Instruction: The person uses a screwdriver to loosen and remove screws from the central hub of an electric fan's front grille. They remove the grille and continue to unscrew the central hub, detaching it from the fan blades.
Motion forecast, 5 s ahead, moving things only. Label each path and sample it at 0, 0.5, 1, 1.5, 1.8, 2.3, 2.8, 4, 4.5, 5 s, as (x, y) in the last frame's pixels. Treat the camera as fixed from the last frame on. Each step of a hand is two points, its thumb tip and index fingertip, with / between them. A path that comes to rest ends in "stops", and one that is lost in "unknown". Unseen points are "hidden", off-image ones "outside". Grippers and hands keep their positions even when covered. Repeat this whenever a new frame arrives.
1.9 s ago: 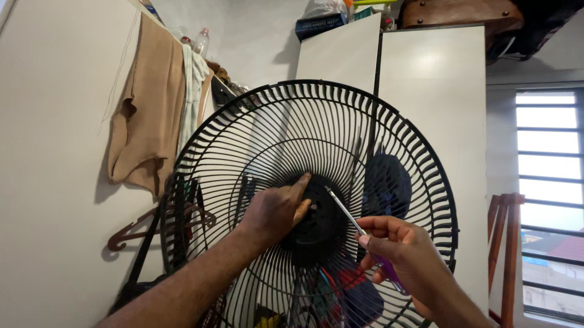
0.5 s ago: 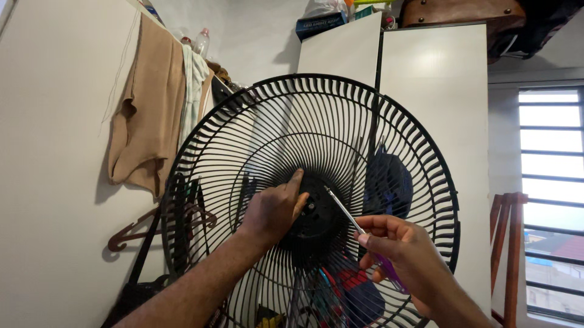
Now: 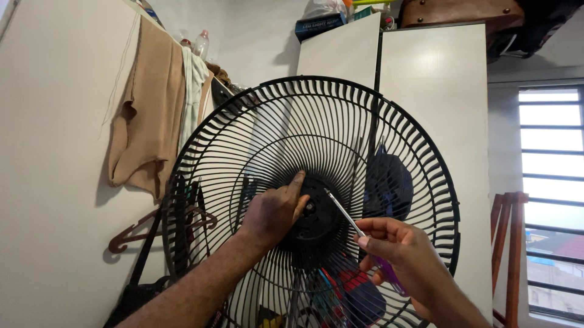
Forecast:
purple-handled screwdriver: (367, 242) (364, 239) (351, 226) (348, 225) (351, 226) stops
right hand: (358, 233)/(355, 231) (357, 232)/(353, 227) (344, 223)/(345, 218) (342, 222)/(342, 217) (344, 223)/(344, 218) stops

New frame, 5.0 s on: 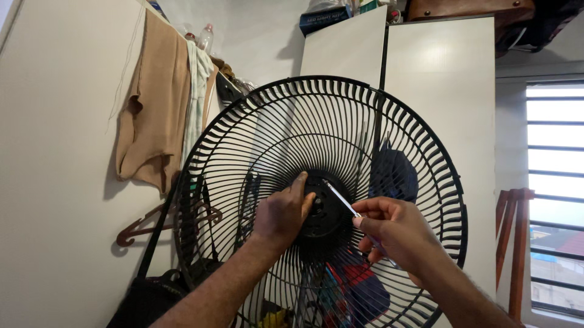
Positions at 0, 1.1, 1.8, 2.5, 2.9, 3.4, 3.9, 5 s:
black round fan grille: (320, 212) (318, 213) (319, 212) (320, 211) (322, 211) (321, 207) (317, 202) (315, 199)
purple-handled screwdriver: (360, 220) (360, 224) (360, 225) (358, 229) stops
left hand: (314, 196)/(304, 173) (311, 201)/(305, 174) (311, 203)/(304, 175) (307, 204)/(303, 177) (303, 209)/(297, 171) (304, 198)/(296, 162) (305, 191)/(300, 159) (306, 184)/(296, 153)

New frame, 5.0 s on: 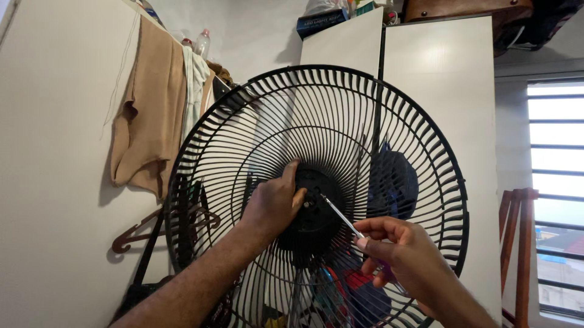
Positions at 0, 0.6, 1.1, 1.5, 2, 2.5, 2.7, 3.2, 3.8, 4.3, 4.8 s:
purple-handled screwdriver: (363, 241) (363, 241) (363, 244) (363, 246) (363, 248) (362, 238) (361, 236) (360, 231) (359, 221) (358, 222) (359, 226)
left hand: (305, 192)/(294, 160) (306, 195)/(298, 161) (308, 194)/(307, 157) (306, 195)/(308, 160) (304, 195)/(297, 160) (307, 194)/(293, 163) (307, 199)/(294, 165) (307, 202)/(298, 165) (309, 200)/(298, 165) (307, 202)/(297, 168) (308, 207)/(297, 175)
right hand: (355, 235)/(355, 233) (357, 236)/(355, 234) (355, 239)/(358, 235) (357, 242)/(356, 237) (358, 245)/(359, 239) (355, 235)/(353, 230) (354, 232)/(356, 229) (353, 227)/(352, 223) (350, 217)/(349, 214) (348, 218)/(348, 215) (351, 223)/(353, 219)

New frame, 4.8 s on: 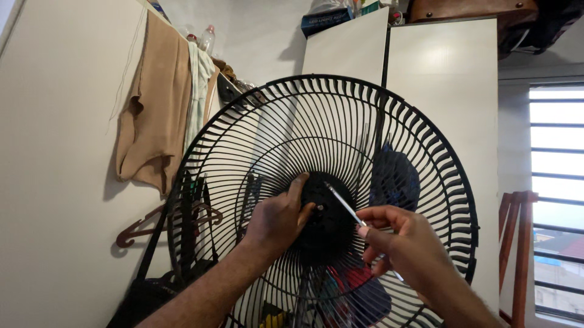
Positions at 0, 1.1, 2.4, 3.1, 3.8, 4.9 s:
black round fan grille: (321, 217) (310, 219) (321, 215) (321, 216) (334, 215) (334, 215)
purple-handled screwdriver: (365, 229) (370, 287) (349, 307) (350, 309) outside outside
left hand: (313, 207)/(303, 174) (295, 230)/(296, 196) (310, 215)/(312, 188) (306, 211)/(309, 187) (269, 274)/(266, 268) outside
right hand: (357, 225)/(358, 222) (364, 282)/(362, 269) (344, 300)/(343, 294) (346, 304)/(346, 297) outside outside

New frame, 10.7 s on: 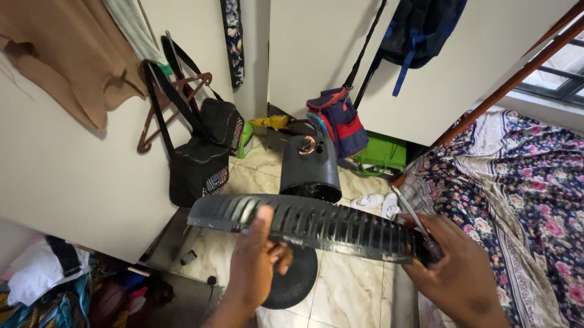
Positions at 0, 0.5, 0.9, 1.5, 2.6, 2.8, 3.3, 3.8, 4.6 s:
black round fan grille: (308, 226) (307, 237) (304, 250) (299, 241) stops
purple-handled screwdriver: (423, 232) (421, 235) (469, 255) (372, 310) (326, 309) (323, 315) outside outside (321, 327)
left hand: (259, 214)/(270, 240) (278, 232)/(289, 244) (290, 249)/(301, 244) (304, 277)/(310, 286) (280, 278)/(281, 286) (277, 276)/(280, 287) (281, 283)/(290, 292) (285, 281)/(300, 288) (263, 276)/(296, 280)
right hand: (404, 259)/(411, 217) (387, 274)/(394, 220) (443, 304)/(436, 264) (363, 314)/(350, 295) (329, 319)/(324, 322) (328, 321)/outside outside outside outside/(307, 327)

